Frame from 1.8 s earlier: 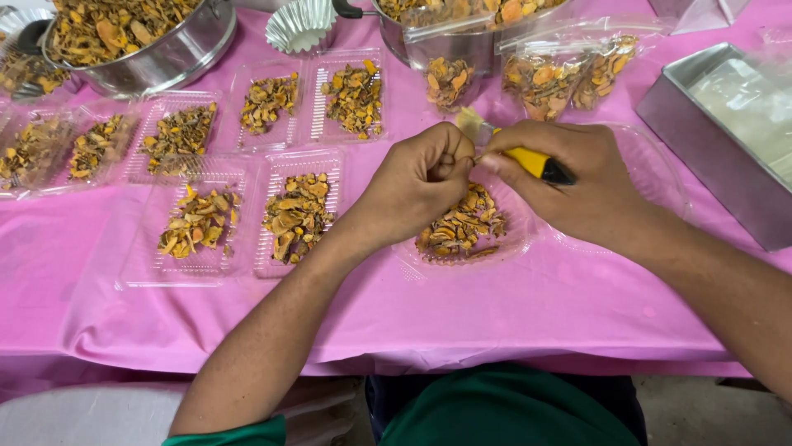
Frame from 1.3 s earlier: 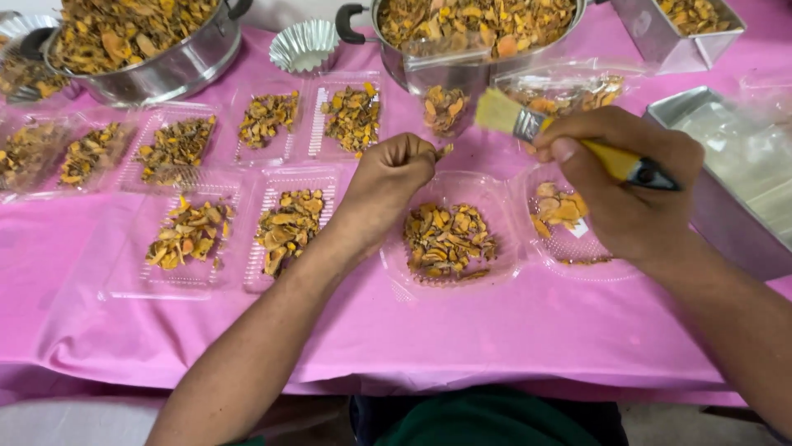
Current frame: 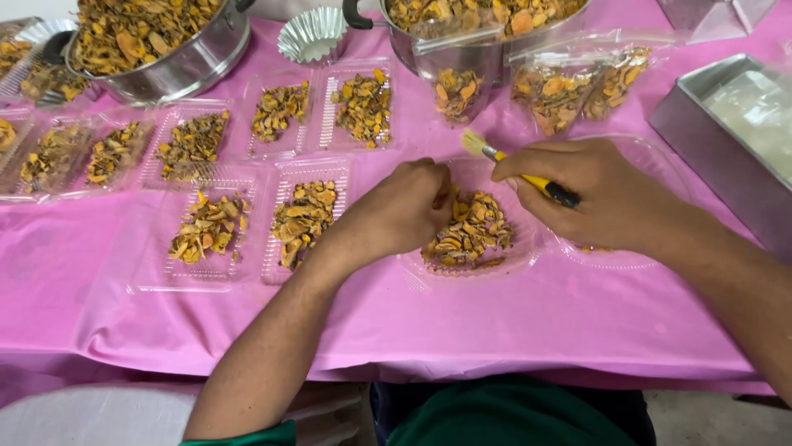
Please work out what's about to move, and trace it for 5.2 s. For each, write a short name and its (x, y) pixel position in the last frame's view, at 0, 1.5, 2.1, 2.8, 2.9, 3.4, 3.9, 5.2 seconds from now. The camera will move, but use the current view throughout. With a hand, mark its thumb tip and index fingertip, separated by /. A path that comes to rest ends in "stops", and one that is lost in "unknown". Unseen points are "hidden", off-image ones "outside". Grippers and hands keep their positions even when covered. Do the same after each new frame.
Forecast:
yellow-handled paintbrush: (519, 168) (588, 149) (537, 180) (520, 187) (516, 209) (524, 164) (517, 152) (543, 198)
pale dried turmeric slice: hidden (462, 155) (443, 125) (443, 125) (445, 127) (487, 166) (488, 160) (456, 145)
left hand: (435, 203)/(432, 218) (457, 175)/(442, 181) (444, 145)/(434, 159) (445, 147)/(445, 158) (441, 149)/(436, 159) (488, 182)/(483, 189) (476, 168)/(495, 169) (457, 163)/(440, 173)
right hand: (518, 183)/(494, 177) (598, 147)/(575, 128) (541, 195)/(523, 180) (519, 204)/(503, 183) (511, 206)/(500, 193) (497, 180)/(496, 160) (508, 174)/(495, 177) (533, 189)/(518, 185)

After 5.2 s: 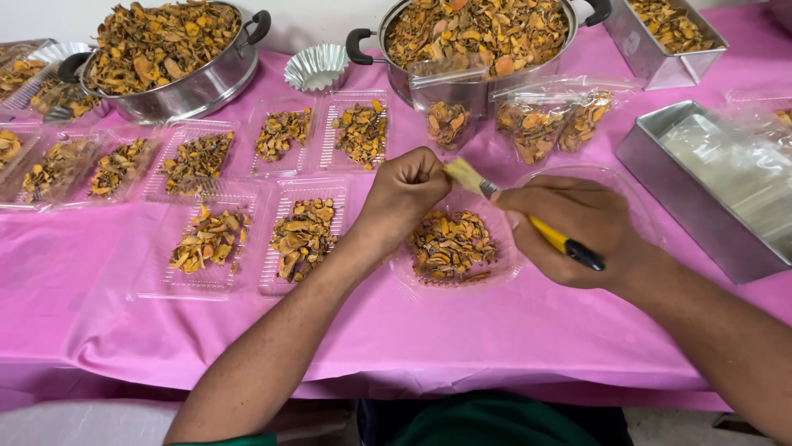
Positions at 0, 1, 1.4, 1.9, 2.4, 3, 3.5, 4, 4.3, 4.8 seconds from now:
yellow-handled paintbrush: (522, 214) (516, 165) (592, 111) (510, 184) (512, 182) (494, 187) (517, 218) (506, 213) (505, 216) (518, 172)
pale dried turmeric slice: (447, 168) (471, 191) hidden hidden hidden hidden hidden hidden hidden hidden
round dried turmeric slice: hidden hidden hidden hidden (484, 191) (471, 204) (442, 175) (435, 164) (437, 165) (448, 174)
left hand: (448, 185)/(433, 192) (466, 199)/(462, 203) (461, 228)/(448, 234) (443, 234)/(444, 241) (459, 193)/(461, 204) (462, 205)/(479, 201) (438, 180)/(434, 189) (438, 181)/(424, 194) (438, 177)/(437, 187) (451, 172)/(425, 195)
right hand: (514, 207)/(501, 203) (496, 185)/(488, 166) (570, 125)/(559, 121) (504, 201)/(488, 200) (516, 214)/(487, 196) (487, 206)/(479, 200) (515, 223)/(497, 207) (503, 224)/(488, 205) (510, 223)/(486, 204) (532, 192)/(501, 174)

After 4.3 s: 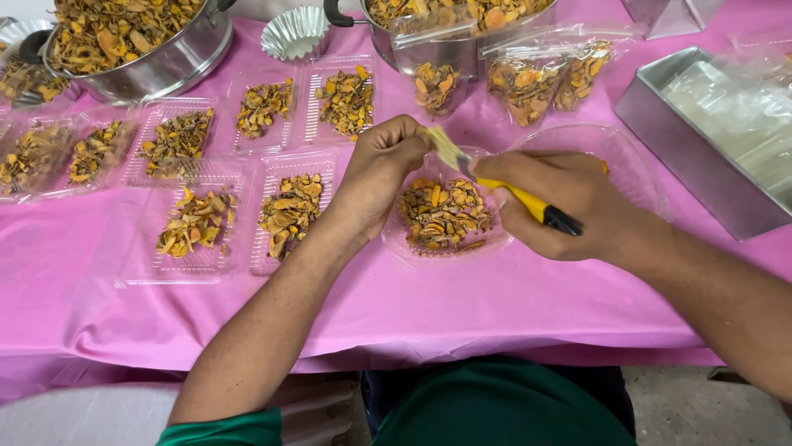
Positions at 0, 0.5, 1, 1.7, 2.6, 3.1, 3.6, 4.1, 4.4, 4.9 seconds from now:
yellow-handled paintbrush: (500, 182) (513, 134) (503, 139) (524, 168) (624, 45) (642, 84) (516, 139) (533, 129) (520, 138) (550, 110)
round dried turmeric slice: (427, 131) (438, 140) (467, 156) (444, 141) hidden hidden hidden hidden hidden hidden
large dried turmeric slice: hidden hidden hidden hidden hidden hidden (472, 175) (464, 145) (460, 149) (443, 141)
left hand: (429, 144)/(427, 155) (442, 138)/(414, 164) (446, 155)/(451, 166) (434, 158)/(426, 160) (438, 184)/(435, 192) (432, 198)/(429, 208) (462, 194)/(450, 191) (438, 152)/(441, 156) (450, 159)/(456, 164) (434, 151)/(425, 159)
right hand: (506, 189)/(480, 170) (528, 154)/(494, 137) (476, 158)/(477, 153) (517, 171)/(501, 174) (606, 43)/(585, 52) (610, 64)/(574, 61) (477, 185)/(473, 173) (489, 161)/(485, 156) (478, 179)/(474, 162) (594, 133)/(558, 83)

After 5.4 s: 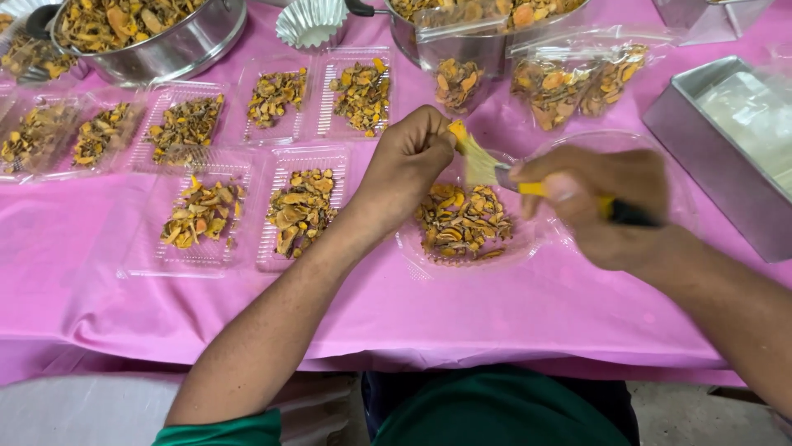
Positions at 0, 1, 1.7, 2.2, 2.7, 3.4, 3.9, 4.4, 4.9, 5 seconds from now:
yellow-handled paintbrush: (547, 188) (544, 127) (548, 149) (580, 176) (547, 188) (597, 111) (511, 146) (499, 154) (524, 139) (520, 145)
large dried turmeric slice: (458, 133) (489, 160) (482, 151) (470, 138) (451, 117) (551, 123) hidden hidden hidden hidden
left hand: (449, 142)/(443, 154) (481, 162)/(477, 175) (467, 170)/(460, 171) (464, 153)/(448, 166) (451, 129)/(433, 150) (456, 165)/(474, 151) (425, 206)/(441, 201) (420, 205)/(438, 199) (488, 161)/(478, 170) (490, 167)/(483, 174)
right hand: (556, 189)/(519, 184) (497, 168)/(498, 141) (534, 170)/(511, 166) (595, 178)/(549, 188) (553, 193)/(515, 206) (567, 131)/(567, 137) (503, 184)/(491, 173) (494, 191)/(478, 178) (494, 181)/(493, 167) (492, 187)/(492, 175)

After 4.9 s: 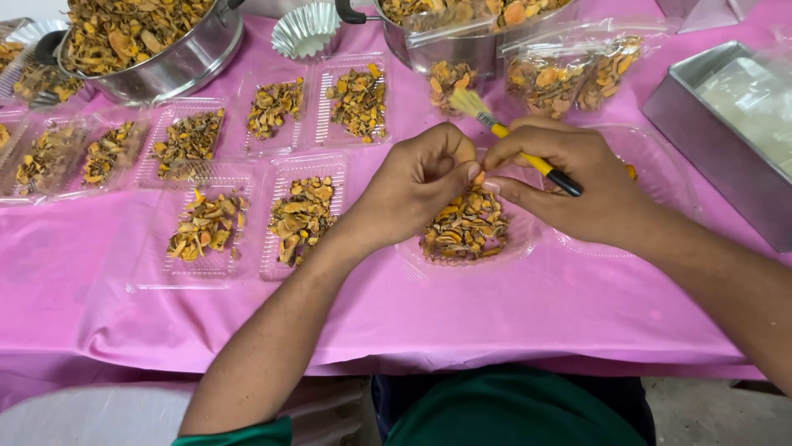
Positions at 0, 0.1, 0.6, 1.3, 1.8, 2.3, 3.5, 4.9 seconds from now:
yellow-handled paintbrush: (515, 142) (510, 149) (522, 151) (535, 174) (550, 166) (574, 154) (520, 145) (550, 141)
orange dried turmeric slice: (478, 176) (479, 181) (488, 173) (438, 132) (445, 141) (443, 142) (484, 152) (453, 137)
left hand: (479, 166)/(469, 176) (482, 172)/(474, 180) (479, 173)/(479, 181) (446, 148)/(429, 161) (442, 149)/(433, 155) (438, 155)/(428, 163) (469, 160)/(473, 161) (447, 142)/(444, 155)
right hand: (488, 186)/(486, 171) (485, 192)/(485, 179) (495, 176)/(493, 168) (531, 180)/(513, 170) (558, 174)/(538, 161) (566, 137)/(550, 135) (494, 170)/(491, 152) (541, 145)/(520, 143)

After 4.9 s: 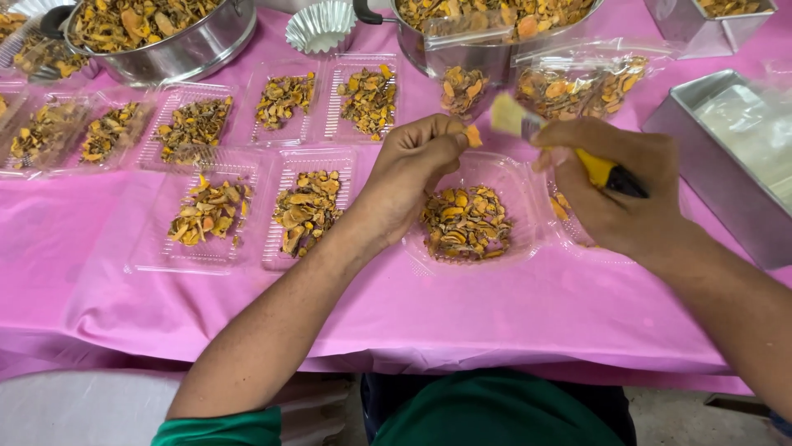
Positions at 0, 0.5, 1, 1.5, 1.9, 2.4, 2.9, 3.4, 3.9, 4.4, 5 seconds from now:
yellow-handled paintbrush: (567, 146) (625, 95) (524, 158) (528, 154) (535, 144) (531, 153) (604, 168) (623, 144) (527, 126) (529, 142) (557, 171)
narrow dried turmeric slice: hidden hidden hidden (495, 176) (495, 159) (490, 161) (472, 147) (482, 142) (487, 148) (488, 147) (447, 128)
left hand: (465, 140)/(462, 152) (476, 194)/(475, 193) (430, 217)/(437, 220) (484, 194)/(469, 190) (479, 175)/(490, 177) (479, 174)/(486, 177) (464, 165)/(469, 160) (462, 167)/(462, 165) (472, 164)/(470, 164) (481, 150)/(480, 164) (441, 140)/(435, 144)
right hand: (557, 149)/(537, 146) (595, 131)/(594, 101) (522, 184)/(496, 174) (504, 174)/(502, 176) (511, 150)/(511, 153) (503, 158)/(511, 166) (604, 155)/(579, 137) (620, 127)/(604, 108) (501, 168)/(498, 133) (502, 156)/(500, 144) (542, 167)/(527, 155)

